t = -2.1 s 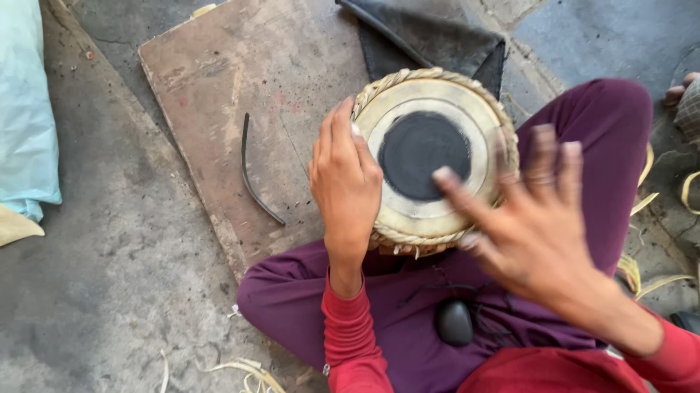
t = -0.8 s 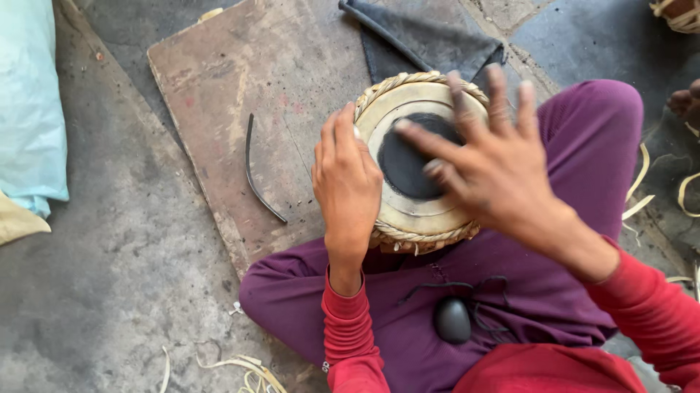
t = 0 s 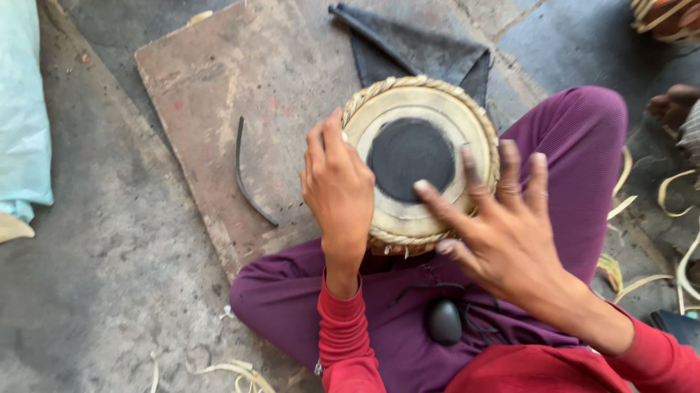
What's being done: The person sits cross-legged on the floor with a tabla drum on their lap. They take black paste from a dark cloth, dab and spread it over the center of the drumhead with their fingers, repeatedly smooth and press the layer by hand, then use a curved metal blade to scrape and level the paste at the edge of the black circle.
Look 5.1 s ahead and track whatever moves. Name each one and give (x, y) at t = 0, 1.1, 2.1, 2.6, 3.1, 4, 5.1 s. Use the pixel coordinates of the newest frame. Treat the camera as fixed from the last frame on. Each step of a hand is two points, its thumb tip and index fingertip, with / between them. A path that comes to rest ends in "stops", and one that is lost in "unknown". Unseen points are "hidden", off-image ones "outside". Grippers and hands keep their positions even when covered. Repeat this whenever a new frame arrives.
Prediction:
left hand: (344, 144)/(336, 111) (345, 146)/(336, 112) (344, 145)/(336, 115) (334, 147)/(329, 118) (329, 135)/(332, 120) (335, 132)/(332, 117) (336, 140)/(334, 120)
right hand: (433, 222)/(416, 172) (430, 218)/(409, 172) (433, 179)/(415, 140) (458, 252)/(456, 185) (433, 240)/(405, 202) (444, 213)/(427, 172) (437, 176)/(417, 134)

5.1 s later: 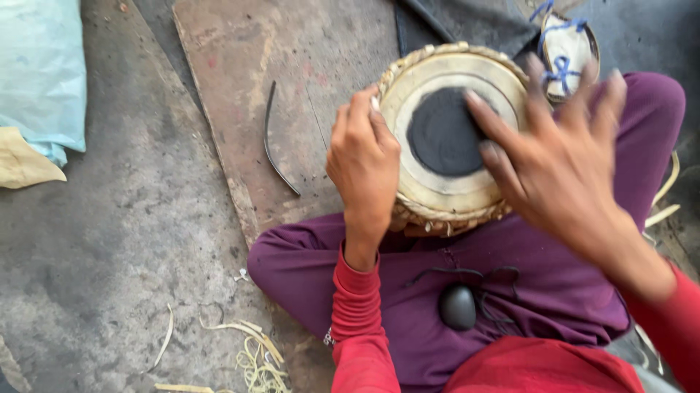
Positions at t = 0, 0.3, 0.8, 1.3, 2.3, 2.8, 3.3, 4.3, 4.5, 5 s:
curved metal blade: (267, 146) (267, 146) (267, 146) (267, 146) (267, 146) (399, 178) (644, 237) (423, 202) (311, 242) (268, 139)
left hand: (372, 111)/(373, 89) (372, 110)/(371, 89) (368, 117)/(367, 96) (367, 122)/(364, 101) (272, 119)/(251, 125) (310, 188)/(299, 184) (485, 240)/(480, 242) (383, 269)/(377, 270) (319, 284)/(315, 285) (273, 166)/(267, 169)
right hand: (475, 159)/(460, 111) (459, 168)/(440, 125) (477, 154)/(465, 110) (465, 187)/(454, 135) (498, 221)/(491, 166) (533, 232)/(496, 175) (609, 281)/(552, 241) (390, 266)/(383, 208) (287, 197)/(287, 174) (456, 240)/(450, 237)

